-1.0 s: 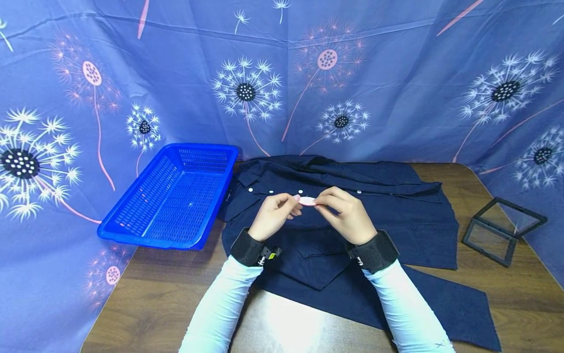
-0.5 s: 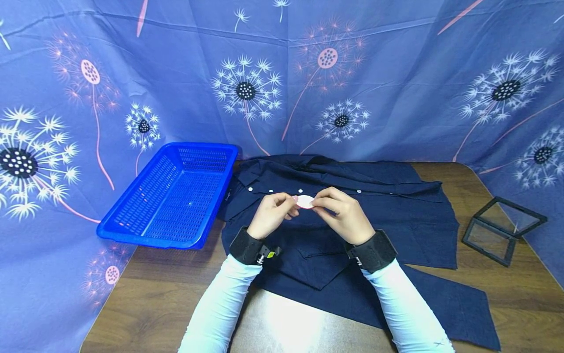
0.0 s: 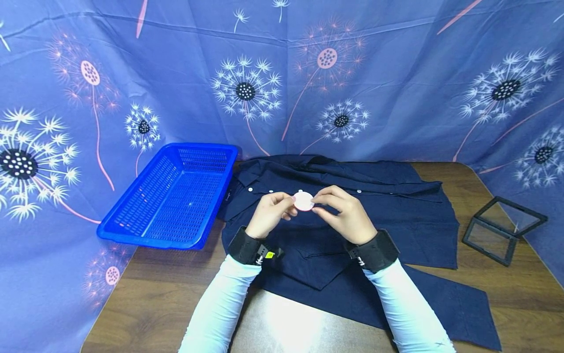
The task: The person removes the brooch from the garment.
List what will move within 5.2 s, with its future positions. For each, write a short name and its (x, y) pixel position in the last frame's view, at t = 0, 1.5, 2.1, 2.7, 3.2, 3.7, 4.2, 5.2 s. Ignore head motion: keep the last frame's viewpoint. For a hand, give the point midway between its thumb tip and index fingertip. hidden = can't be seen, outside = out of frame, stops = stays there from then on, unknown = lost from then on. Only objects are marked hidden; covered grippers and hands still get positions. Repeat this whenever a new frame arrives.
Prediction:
round red and pink brooch: (303, 201) (311, 205) stops
left hand: (301, 203) (310, 208) (311, 210) stops

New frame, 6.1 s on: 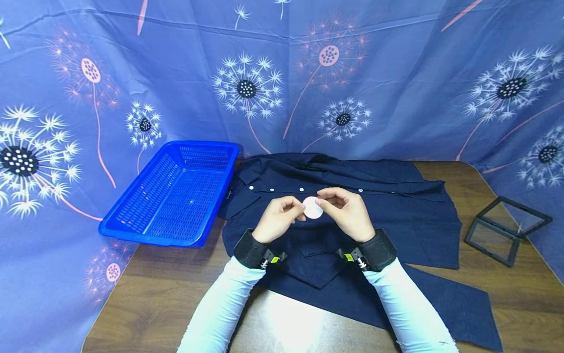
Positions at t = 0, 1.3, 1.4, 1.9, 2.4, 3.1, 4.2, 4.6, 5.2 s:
round red and pink brooch: (313, 207) (307, 201) (307, 202) (307, 203) (308, 202) (318, 197) (399, 187) (428, 193) (458, 206)
left hand: (310, 211) (303, 205) (304, 205) (304, 207) (304, 205) (303, 205) (286, 209) (279, 219) (275, 227)
right hand: (324, 198) (325, 207) (324, 207) (323, 210) (323, 208) (335, 201) (417, 192) (448, 197) (479, 210)

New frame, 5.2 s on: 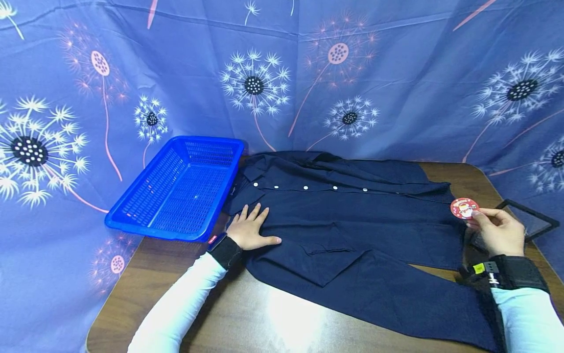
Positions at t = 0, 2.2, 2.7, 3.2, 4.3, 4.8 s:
round red and pink brooch: (464, 208) hidden (503, 241) stops
black hinged display case: (523, 224) (523, 224) (523, 224) (512, 234) (507, 235) (503, 237)

